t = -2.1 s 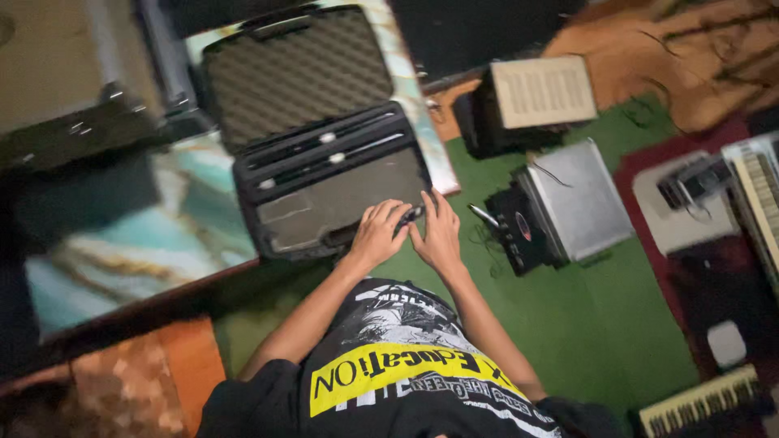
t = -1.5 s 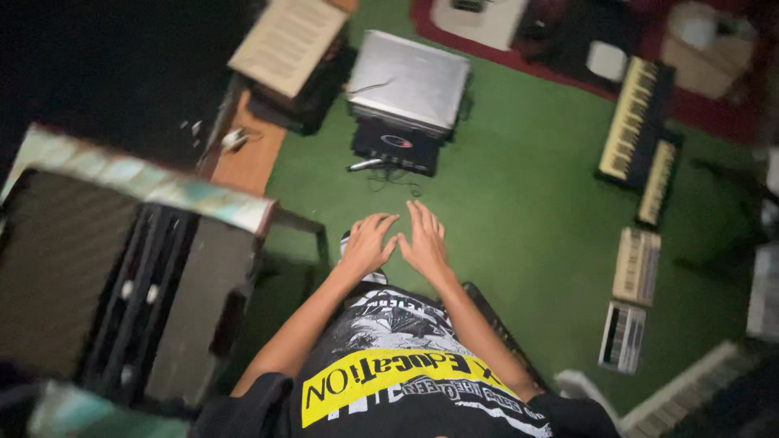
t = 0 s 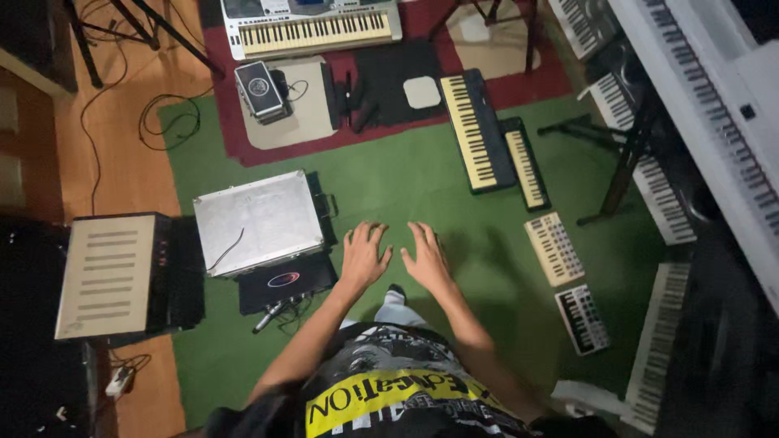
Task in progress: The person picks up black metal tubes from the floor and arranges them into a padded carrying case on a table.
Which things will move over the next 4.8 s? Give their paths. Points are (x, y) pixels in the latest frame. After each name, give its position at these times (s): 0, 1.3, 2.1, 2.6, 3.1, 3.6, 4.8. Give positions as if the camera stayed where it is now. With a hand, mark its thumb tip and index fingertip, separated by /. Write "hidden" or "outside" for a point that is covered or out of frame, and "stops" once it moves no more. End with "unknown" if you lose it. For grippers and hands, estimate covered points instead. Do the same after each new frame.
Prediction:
black metal tube with silver band: (348, 95) (348, 95) (348, 95) (348, 95) (348, 95) (348, 95) (384, 29)
long black foam insert: (329, 95) (329, 95) (329, 95) (329, 95) (329, 95) (329, 95) (360, 24)
left hand: (390, 250)/(384, 225) outside outside outside (387, 5)/outside (393, 43)/(385, 36) (379, 46)/(370, 43)
right hand: (404, 251)/(412, 223) outside outside outside outside (394, 35)/(394, 28) (382, 53)/(382, 41)

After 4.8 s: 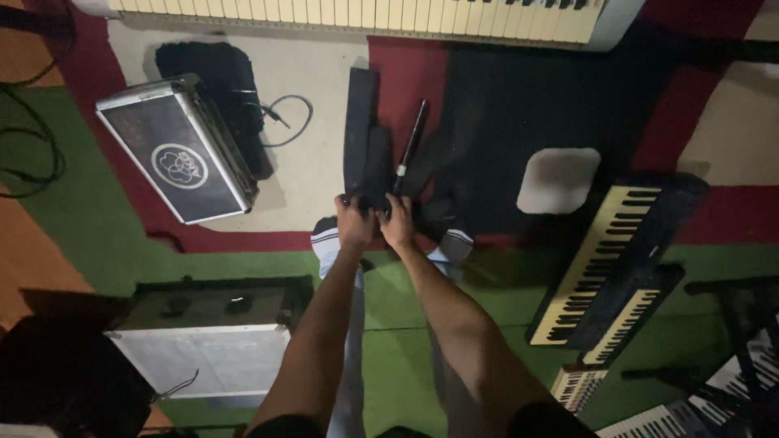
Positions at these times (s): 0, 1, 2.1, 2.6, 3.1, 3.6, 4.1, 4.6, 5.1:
black metal tube with silver band: (404, 164) (390, 290) (579, 318) outside outside outside outside outside outside
long black foam insert: (358, 144) (364, 300) (475, 349) outside outside outside outside outside outside
left hand: (372, 210)/(359, 193) (351, 311)/(349, 288) outside/(439, 374) outside outside outside outside outside outside
right hand: (378, 211)/(389, 190) (384, 297)/(395, 286) outside outside outside outside outside outside outside

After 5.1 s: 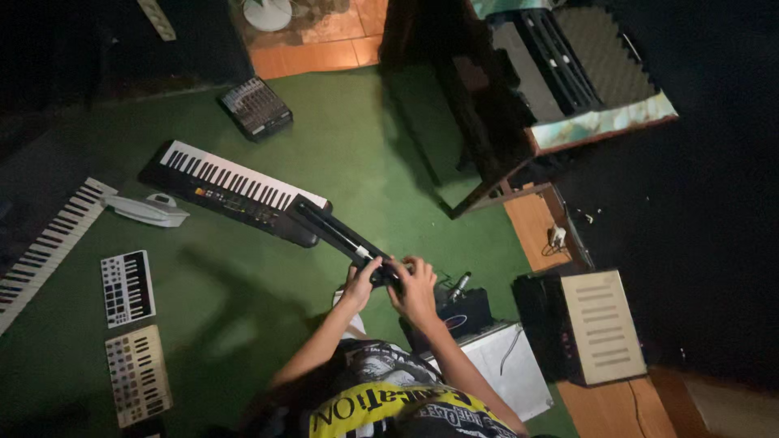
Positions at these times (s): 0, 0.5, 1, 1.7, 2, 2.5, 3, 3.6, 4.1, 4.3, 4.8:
black metal tube with silver band: (362, 252) (340, 210) (346, 182) (393, 121) (414, 94) (450, 41) (489, 43) (526, 39) (533, 41) (538, 41) (542, 41)
long black foam insert: (355, 254) (338, 214) (344, 185) (393, 125) (415, 98) (450, 46) (487, 47) (523, 42) (529, 44) (535, 43) (539, 44)
left hand: (378, 259)/(383, 257) (355, 213)/(356, 213) (339, 164)/(349, 166) (363, 90)/(367, 93) (386, 68)/(382, 78) (446, 17)/outside (480, 18)/(499, 8) (524, 13)/(542, 7) (534, 12)/(552, 7) (540, 13)/(557, 7) (543, 12)/(561, 3)
right hand: (390, 289)/(392, 261) (361, 240)/(380, 228) (363, 193)/(381, 183) (400, 115)/(399, 91) (418, 88)/(422, 71) (449, 37)/(459, 32) (489, 31)/(502, 21) (529, 32)/(544, 21) (536, 36)/(551, 30) (541, 35)/(557, 28) (544, 39)/(564, 31)

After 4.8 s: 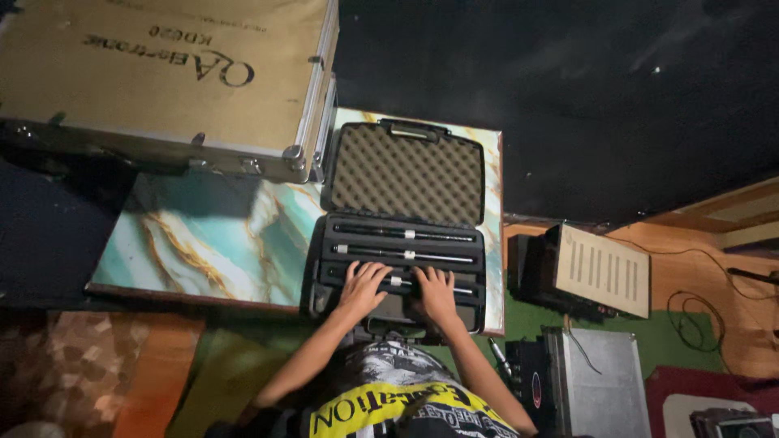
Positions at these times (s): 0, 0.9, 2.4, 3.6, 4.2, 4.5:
black metal tube with silver band: (399, 282) (392, 286) (392, 297) stops
long black foam insert: (400, 288) (392, 292) (391, 304) stops
left hand: (384, 295)/(388, 268) (366, 297)/(374, 274) (389, 287)/(385, 259) (389, 347)/(396, 326) outside outside
right hand: (413, 300)/(416, 268) (413, 303)/(419, 275) (392, 284)/(400, 258) (394, 337)/(409, 315) outside outside

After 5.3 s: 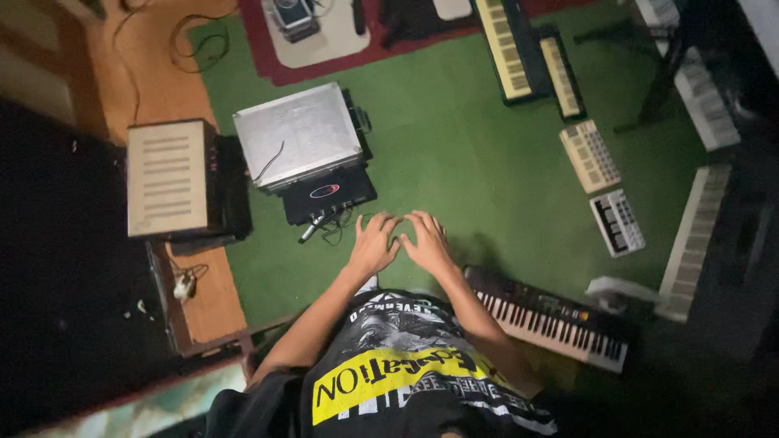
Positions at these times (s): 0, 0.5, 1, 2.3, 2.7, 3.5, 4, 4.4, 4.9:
left hand: (399, 241)/(399, 219) (397, 240)/(399, 219) (415, 183)/(415, 162) outside outside outside outside outside outside
right hand: (403, 237)/(408, 215) (402, 241)/(404, 220) (421, 181)/(426, 162) outside outside outside outside outside outside

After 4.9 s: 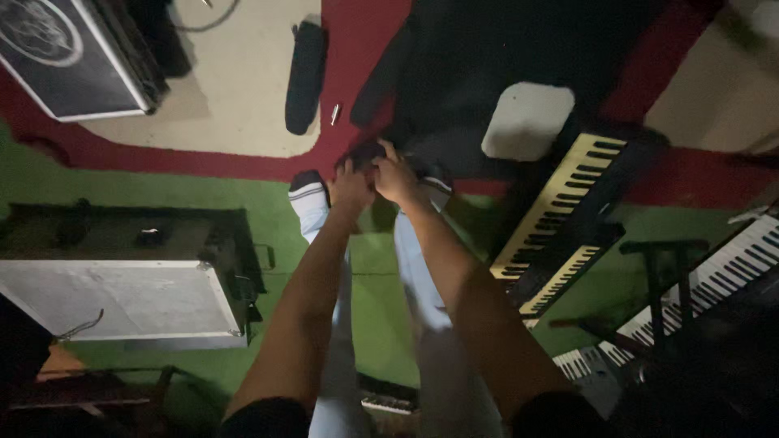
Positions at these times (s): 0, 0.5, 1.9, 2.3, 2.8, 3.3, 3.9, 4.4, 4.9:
black foam microphone sleeve: (368, 153) (355, 167) hidden hidden hidden hidden outside outside outside
left hand: (373, 187)/(369, 162) (354, 191)/(355, 171) outside outside outside outside outside outside outside
right hand: (376, 171)/(373, 160) (376, 182)/(371, 164) outside outside outside outside outside outside outside

